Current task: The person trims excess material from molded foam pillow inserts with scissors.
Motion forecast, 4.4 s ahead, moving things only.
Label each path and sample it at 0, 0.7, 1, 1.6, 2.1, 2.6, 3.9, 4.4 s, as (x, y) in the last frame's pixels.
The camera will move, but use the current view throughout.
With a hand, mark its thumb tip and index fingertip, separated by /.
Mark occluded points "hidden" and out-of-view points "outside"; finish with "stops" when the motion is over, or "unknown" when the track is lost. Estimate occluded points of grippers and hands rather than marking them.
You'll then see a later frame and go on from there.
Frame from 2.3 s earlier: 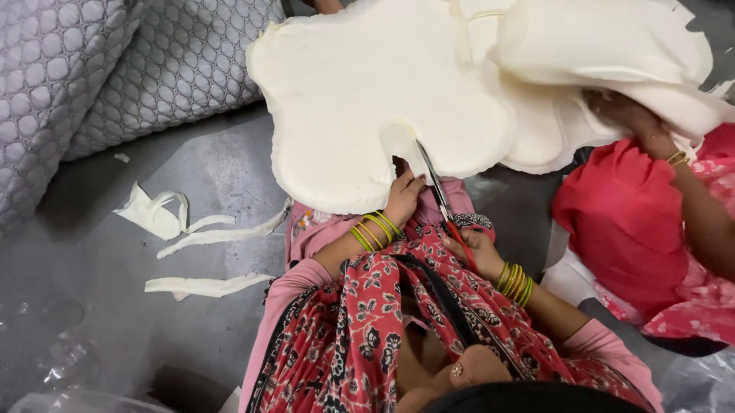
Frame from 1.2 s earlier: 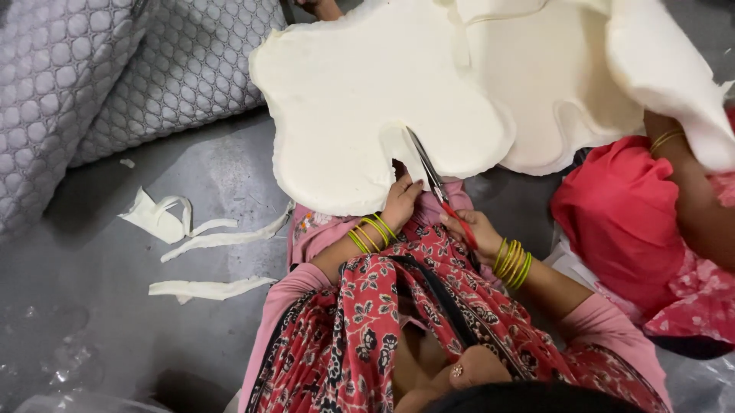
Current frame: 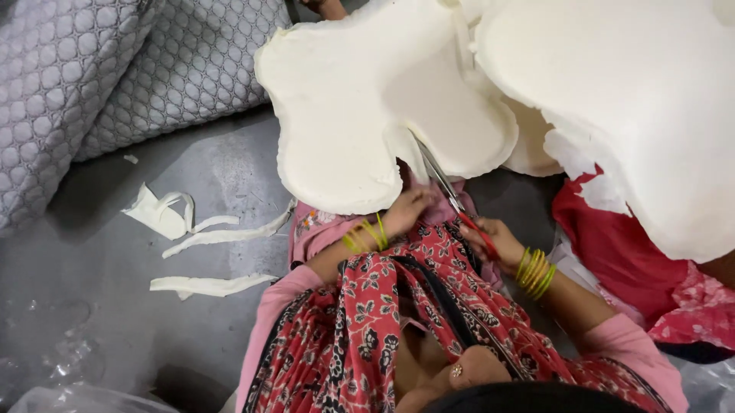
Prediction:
red-handled scissors: (455, 203) (444, 223) (439, 213) (435, 210) (433, 207) (428, 207) (430, 162) (428, 169)
cream notched foam pillow insert: (377, 94) (385, 96) (387, 94) (386, 91) (384, 89) (383, 94) (337, 84) (335, 86)
left hand: (430, 201)/(435, 200) (369, 207)/(374, 174) (382, 213)/(380, 175) (372, 212)/(379, 177) (368, 214)/(376, 180) (368, 214)/(376, 181) (353, 136)/(335, 130) (341, 121)/(334, 115)
right hand: (463, 232)/(471, 240) (453, 248)/(456, 258) (441, 243)/(440, 242) (434, 242)/(438, 244) (429, 239)/(434, 239) (422, 237)/(432, 238) (442, 194)/(448, 197) (443, 198)/(452, 202)

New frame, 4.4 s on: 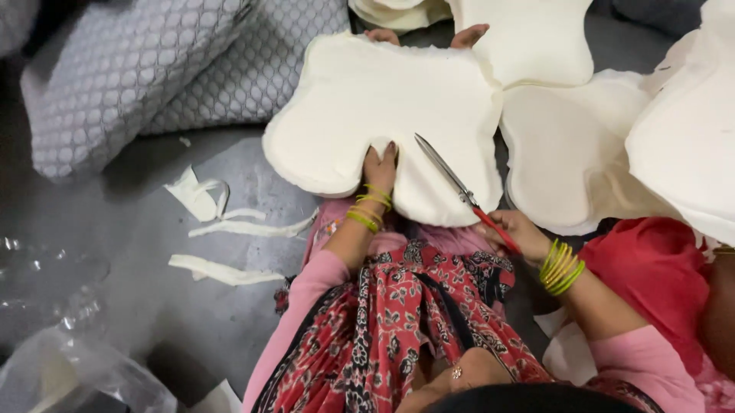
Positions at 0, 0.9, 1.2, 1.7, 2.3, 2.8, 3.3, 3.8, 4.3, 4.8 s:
red-handled scissors: (467, 198) (427, 237) (431, 240) (457, 241) (470, 234) (486, 237) (490, 231) (494, 228) (503, 234) (502, 221)
cream notched foam pillow insert: (393, 112) (361, 99) (371, 99) (382, 98) (393, 99) (399, 103) (420, 101) (441, 101) (447, 105) (456, 111)
small cream foam offcut: hidden hidden hidden hidden hidden hidden (412, 185) (416, 188) (417, 193) (420, 201)
left hand: (392, 143)/(386, 138) (385, 168)/(385, 160) (390, 172)/(391, 163) (399, 180)/(401, 165) (401, 187)/(405, 169) (402, 192)/(406, 167) (407, 198)/(414, 174) (411, 199)/(420, 172) (415, 205)/(424, 184) (417, 214)/(427, 195)
right hand: (478, 228)/(485, 234) (443, 269)/(439, 276) (441, 272)/(440, 278) (468, 277)/(471, 280) (479, 268)/(489, 267) (498, 274)/(501, 267) (503, 268)/(510, 261) (508, 265)/(519, 259) (523, 278)/(523, 261) (527, 267)/(528, 251)

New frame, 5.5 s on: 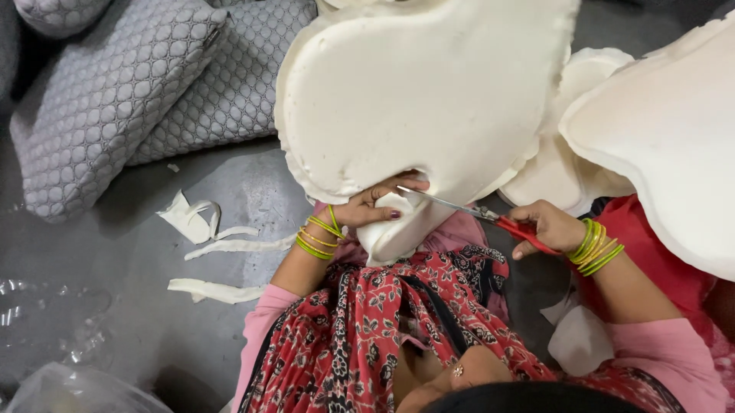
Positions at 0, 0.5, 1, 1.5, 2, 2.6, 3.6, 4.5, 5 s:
red-handled scissors: (485, 213) (509, 200) (481, 214) (489, 214) (488, 210) (498, 215) (506, 223) (508, 220) (513, 219)
cream notched foam pillow insert: (425, 103) (374, 121) (380, 112) (376, 99) (372, 100) (378, 103) (386, 111) stops
small cream foam offcut: (393, 206) (260, 171) (234, 243) stops
left hand: (399, 218)/(418, 189) (271, 173)/(270, 169) (361, 206)/(352, 167) (412, 184)/(370, 136) (415, 190)/(377, 137) (441, 197)/(404, 146) (456, 207)/(425, 160) (458, 213)/(435, 168) (460, 214)/(435, 168)
right hand: (514, 256)/(511, 238) (512, 246)/(514, 233) (472, 253)/(484, 227) (486, 251)/(518, 219) (480, 244)/(510, 225) (486, 250)/(520, 242) (498, 255)/(525, 248) (503, 252)/(535, 248) (516, 250)/(543, 246)

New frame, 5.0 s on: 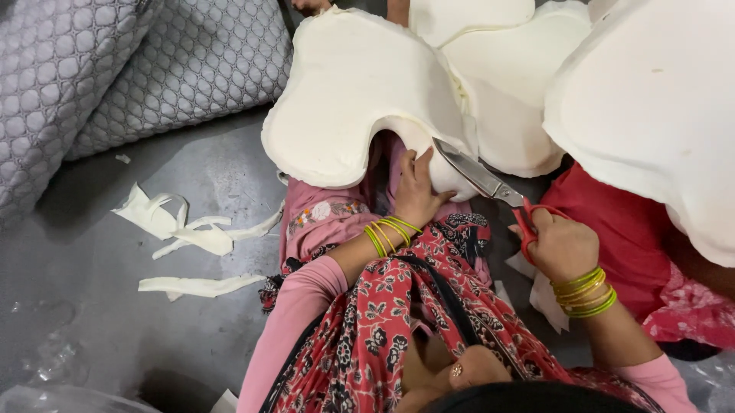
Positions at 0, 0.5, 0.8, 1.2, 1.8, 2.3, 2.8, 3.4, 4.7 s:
red-handled scissors: (509, 196) (538, 175) (508, 177) (503, 204) (523, 208) (522, 206) (541, 176) (456, 132) (421, 178)
cream notched foam pillow insert: (366, 92) (366, 89) (368, 101) (380, 106) (394, 117) (392, 114) (402, 111) (322, 118) (329, 135)
left hand: (453, 194)/(426, 147) (428, 181)/(389, 137) (400, 186)/(359, 142) (445, 227)/(445, 179) (459, 236)/(469, 192) (460, 235)/(471, 190) (460, 210)/(426, 161) (289, 164)/(235, 132) (354, 186)/(254, 154)
right hand: (513, 228)/(540, 222) (524, 215)/(536, 214) (502, 220)/(517, 214) (504, 243)/(529, 219) (532, 245)/(565, 233) (534, 243)/(563, 231) (525, 213)/(546, 211) (452, 172)/(466, 168) (420, 214)/(441, 185)

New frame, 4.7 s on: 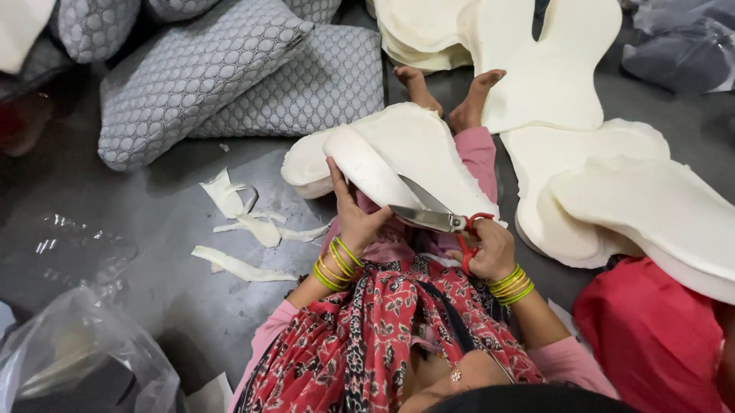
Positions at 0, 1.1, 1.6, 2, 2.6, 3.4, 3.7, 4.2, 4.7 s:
red-handled scissors: (455, 223) (465, 234) (472, 242) (472, 242) (489, 249) (487, 249) (508, 228) (472, 232) (464, 230)
left hand: (396, 207)/(327, 159) (409, 211)/(331, 167) (422, 223)/(349, 174) (430, 232)/(360, 175) (440, 238)/(376, 181) (442, 248)/(389, 190) (422, 223)/(355, 175) (417, 221)/(347, 174) (416, 222)/(347, 177)
right hand: (446, 254)/(471, 233) (456, 263)/(481, 255) (463, 273)/(486, 265) (461, 276)/(493, 270) (475, 286)/(505, 273) (477, 279)/(501, 272) (488, 266)/(504, 263) (461, 267)/(493, 258) (452, 262)/(485, 255)

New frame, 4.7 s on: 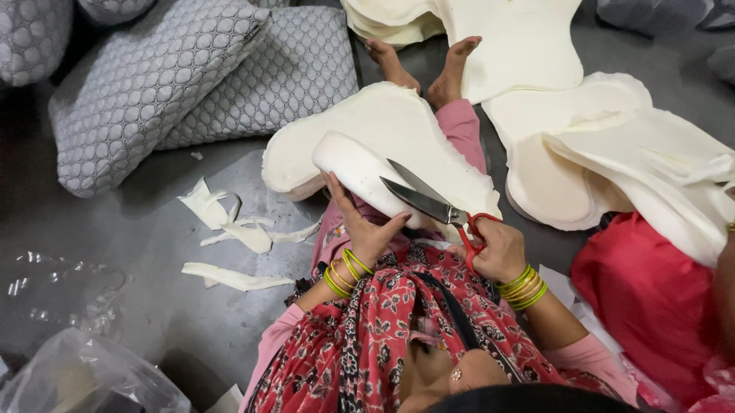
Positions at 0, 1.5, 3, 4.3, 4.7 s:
red-handled scissors: (456, 216) (477, 189) (507, 219) (499, 211) (493, 213)
cream notched foam pillow insert: (377, 153) (316, 161) (332, 161) (330, 168) (330, 173)
left hand: (406, 215)/(329, 176) (360, 191)/(294, 173) (417, 213)/(402, 199) (424, 220)/(408, 220) (427, 224)/(411, 221)
right hand: (447, 251)/(480, 239) (478, 230)/(489, 210) (518, 257)/(536, 232) (515, 254)/(536, 219) (507, 252)/(524, 219)

